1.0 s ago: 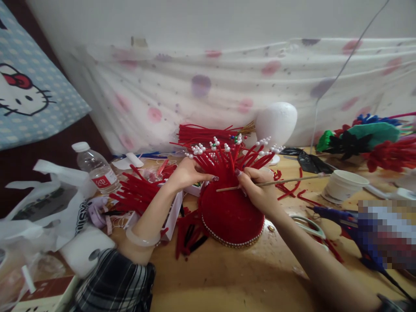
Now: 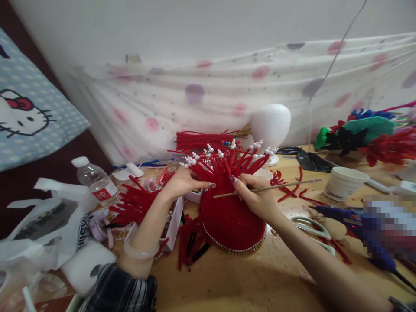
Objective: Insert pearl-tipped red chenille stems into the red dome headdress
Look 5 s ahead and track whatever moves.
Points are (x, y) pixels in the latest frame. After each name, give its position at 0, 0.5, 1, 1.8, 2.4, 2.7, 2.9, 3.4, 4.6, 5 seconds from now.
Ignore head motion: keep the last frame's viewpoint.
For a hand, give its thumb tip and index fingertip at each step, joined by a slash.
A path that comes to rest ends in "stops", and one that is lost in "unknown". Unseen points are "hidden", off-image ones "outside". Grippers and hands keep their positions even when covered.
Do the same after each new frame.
thin wooden stick: (268, 188) (268, 193) (266, 187) (269, 194) (266, 202) (265, 197) (262, 194) (258, 194) hidden (225, 158)
left hand: (214, 184)/(212, 179) (213, 180)/(204, 185) (212, 184)/(207, 185) (210, 181)/(204, 184) (210, 182)/(213, 174) (209, 182)/(211, 176) (209, 181)/(212, 177) (209, 181)/(213, 172) (208, 182)/(212, 174) (208, 182)/(212, 170)
right hand: (234, 179)/(244, 197) (234, 183)/(242, 201) (241, 175)/(238, 194) (232, 194)/(250, 203) (232, 194)/(251, 213) (228, 196)/(250, 210) (230, 194)/(247, 207) (231, 202)/(232, 201) unknown

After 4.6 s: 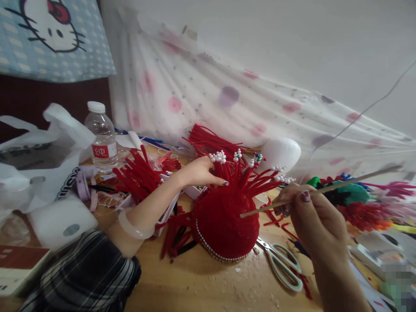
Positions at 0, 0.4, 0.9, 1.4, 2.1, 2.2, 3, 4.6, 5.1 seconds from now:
thin wooden stick: hidden (267, 170) (268, 173) (323, 236) (294, 234) (293, 234) (282, 226) hidden (272, 236)

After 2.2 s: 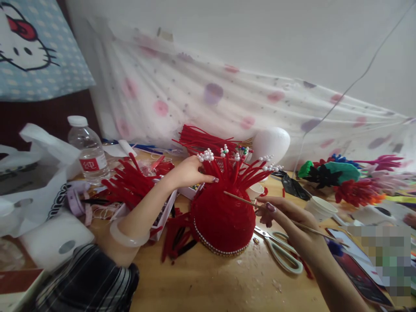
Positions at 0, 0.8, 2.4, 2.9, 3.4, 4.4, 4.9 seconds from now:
thin wooden stick: (286, 219) (275, 213) hidden (270, 224) (264, 220) stops
right hand: (267, 206)/(257, 202) (265, 208)/(264, 215) unknown

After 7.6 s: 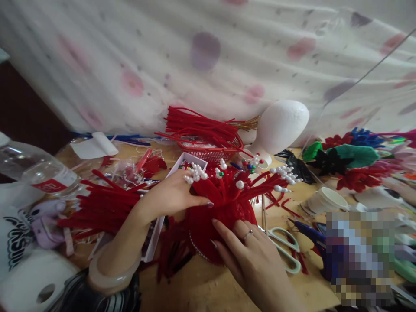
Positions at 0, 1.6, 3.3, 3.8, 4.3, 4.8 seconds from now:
blue hot glue gun: (318, 240) (276, 268) (249, 247) (298, 246) (330, 245) (321, 246)
left hand: (212, 201)/(222, 193) (203, 200)/(210, 199) (205, 200)/(207, 199) (213, 200)/(206, 198) unknown
right hand: (221, 240)/(214, 224) (247, 268)/(254, 264) (230, 244)/(240, 249) unknown

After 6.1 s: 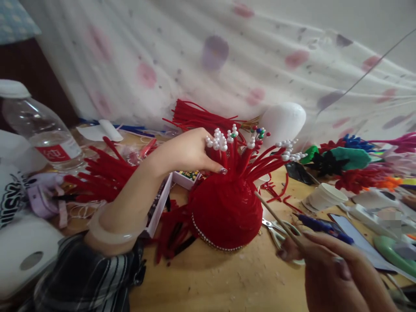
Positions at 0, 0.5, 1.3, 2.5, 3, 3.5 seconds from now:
thin wooden stick: (292, 238) (263, 243) (258, 244) (264, 225) (254, 216) (245, 207)
left hand: (221, 168)/(228, 165) (218, 166)/(224, 165) (220, 167)/(228, 167) (224, 163)/(218, 167) stops
right hand: (329, 255)/(302, 242) (253, 222)/(237, 225) (238, 210)/(229, 216) (252, 209)/(241, 217) unknown

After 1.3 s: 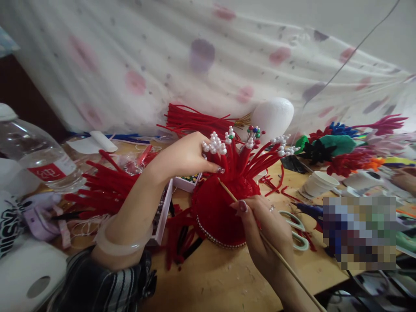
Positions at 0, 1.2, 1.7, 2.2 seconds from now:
thin wooden stick: (263, 238) (267, 220) (257, 212) (248, 205)
left hand: (220, 169)/(227, 168) (223, 164)/(218, 169) stops
right hand: (241, 208)/(234, 215) (255, 205)/(245, 215) unknown

